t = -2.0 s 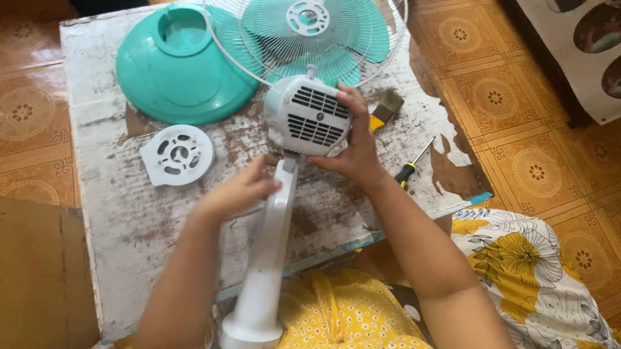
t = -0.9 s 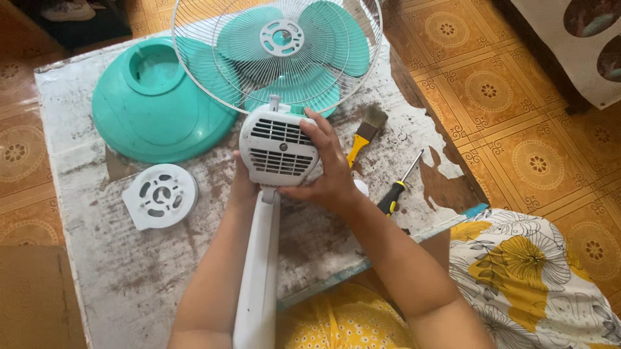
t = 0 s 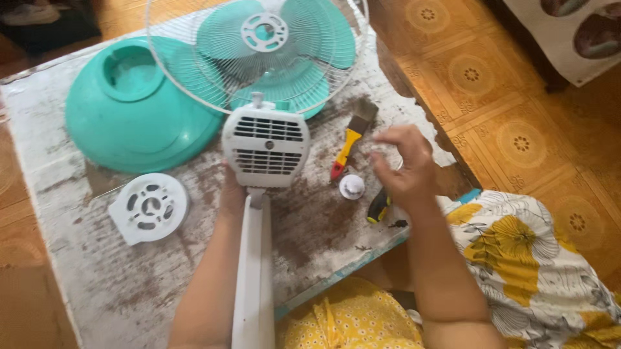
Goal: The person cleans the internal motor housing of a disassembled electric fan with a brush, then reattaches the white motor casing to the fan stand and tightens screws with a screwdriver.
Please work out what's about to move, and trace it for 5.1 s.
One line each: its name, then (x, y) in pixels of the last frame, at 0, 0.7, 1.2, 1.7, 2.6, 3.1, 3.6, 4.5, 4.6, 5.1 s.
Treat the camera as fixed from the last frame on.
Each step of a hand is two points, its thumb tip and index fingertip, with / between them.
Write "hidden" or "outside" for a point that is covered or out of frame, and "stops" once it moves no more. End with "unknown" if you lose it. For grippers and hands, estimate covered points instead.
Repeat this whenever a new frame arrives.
white fan motor housing with stand: (265, 155) (273, 156) stops
black and yellow screwdriver: (382, 199) (430, 170) (343, 155) (332, 149) (319, 153) (319, 148) (315, 161) (267, 203) (278, 191) (280, 198)
right hand: (370, 156)/(375, 138) (433, 203)/(471, 160) (365, 179)/(444, 122) (352, 171)/(433, 114) (348, 177)/(427, 124) (359, 171)/(441, 117) (354, 184)/(433, 128) (315, 216)/(301, 187) (287, 224)/(281, 188) (286, 229)/(276, 198)

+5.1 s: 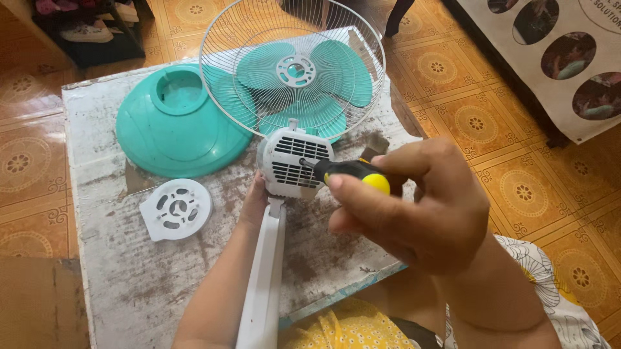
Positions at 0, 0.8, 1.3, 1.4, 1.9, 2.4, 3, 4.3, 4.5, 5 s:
black and yellow screwdriver: (336, 172) (330, 170) (327, 180) (334, 183) (325, 178) (325, 177) (332, 185) (335, 179) (334, 192) (334, 184)
right hand: (324, 209)/(323, 180) (330, 212)/(326, 182) (318, 236)/(346, 181) (321, 222)/(361, 169) (347, 225)/(346, 199) (339, 230)/(316, 207) (338, 224)/(316, 214) (308, 216)/(305, 194) (340, 253)/(336, 221) (317, 250)/(312, 194)

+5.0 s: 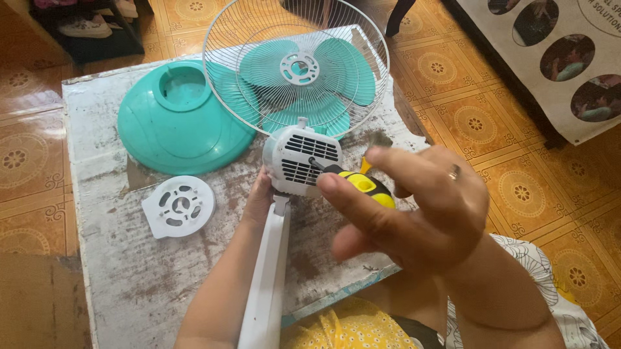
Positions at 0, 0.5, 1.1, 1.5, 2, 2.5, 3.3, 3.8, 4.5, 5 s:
black and yellow screwdriver: (347, 180) (347, 178) (341, 191) (367, 169) (350, 186) (346, 183) (361, 173) (349, 188) (349, 177) (337, 184)
right hand: (330, 247)/(326, 191) (366, 241)/(375, 189) (345, 231)/(321, 213) (334, 218)/(348, 167) (332, 229)/(358, 184) (347, 220)/(374, 190) (321, 220)/(333, 166) (337, 232)/(386, 192) (348, 206)/(365, 177) (342, 258)/(339, 216)

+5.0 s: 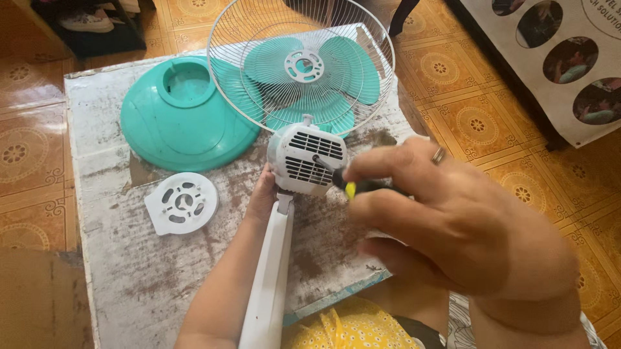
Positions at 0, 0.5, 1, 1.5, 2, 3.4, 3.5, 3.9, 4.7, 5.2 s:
black and yellow screwdriver: (353, 184) (349, 163) (353, 172) (355, 203) (346, 171) (369, 198) (369, 197) (364, 198) (365, 190) (371, 185)
right hand: (358, 259)/(355, 216) (329, 203)/(338, 141) (326, 214)/(368, 161) (377, 252)/(368, 231) (354, 217)/(353, 185) (412, 247)/(397, 222) (412, 243)/(411, 208) (391, 254)/(374, 241) (424, 228)/(397, 204) (417, 227)/(399, 207)

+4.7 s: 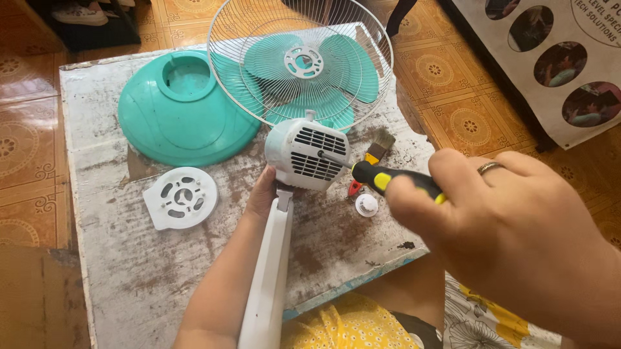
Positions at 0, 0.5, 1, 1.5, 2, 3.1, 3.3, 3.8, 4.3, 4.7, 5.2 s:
black and yellow screwdriver: (376, 177) (384, 169) (384, 178) (375, 174) (377, 163) (402, 170) (416, 157) (438, 154) (436, 156) (433, 157) (431, 162)
right hand: (433, 215)/(409, 191) (426, 214)/(411, 194) (420, 234)/(403, 219) (422, 233)/(405, 217) (425, 219)/(400, 198) (429, 233)/(413, 213) (404, 213)/(421, 184) (418, 206)/(430, 179) (406, 216)/(417, 192) (430, 230)/(416, 214) (413, 220)/(410, 195)

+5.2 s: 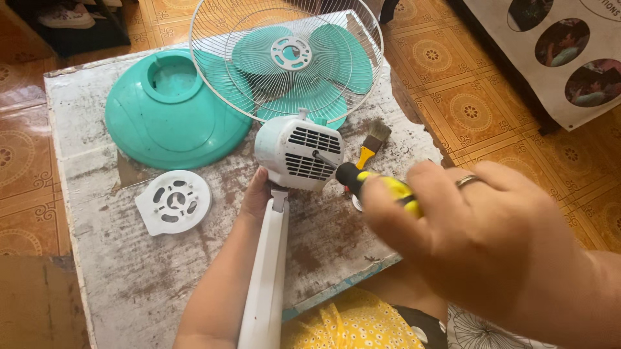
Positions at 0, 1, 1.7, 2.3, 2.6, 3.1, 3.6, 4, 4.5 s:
white fan motor housing with stand: (299, 161) (298, 163) (298, 165) (302, 154) (305, 153) (307, 151) (311, 152) (307, 147) (300, 149)
black and yellow screwdriver: (362, 183) (479, 168) (381, 161) stops
left hand: (263, 170)/(282, 151) (259, 168)/(280, 156) (258, 168)/(279, 155) (255, 168)/(285, 158) (252, 164)/(288, 156) (251, 163)/(288, 153) (258, 160)/(290, 144) unknown
right hand: (397, 220)/(391, 194) (505, 196)/(547, 182) (377, 193)/(396, 168) (290, 180)/(334, 114) (293, 176)/(340, 115) (299, 178)/(341, 114) (314, 186)/(357, 127) (314, 188)/(352, 122) (297, 188)/(330, 132)

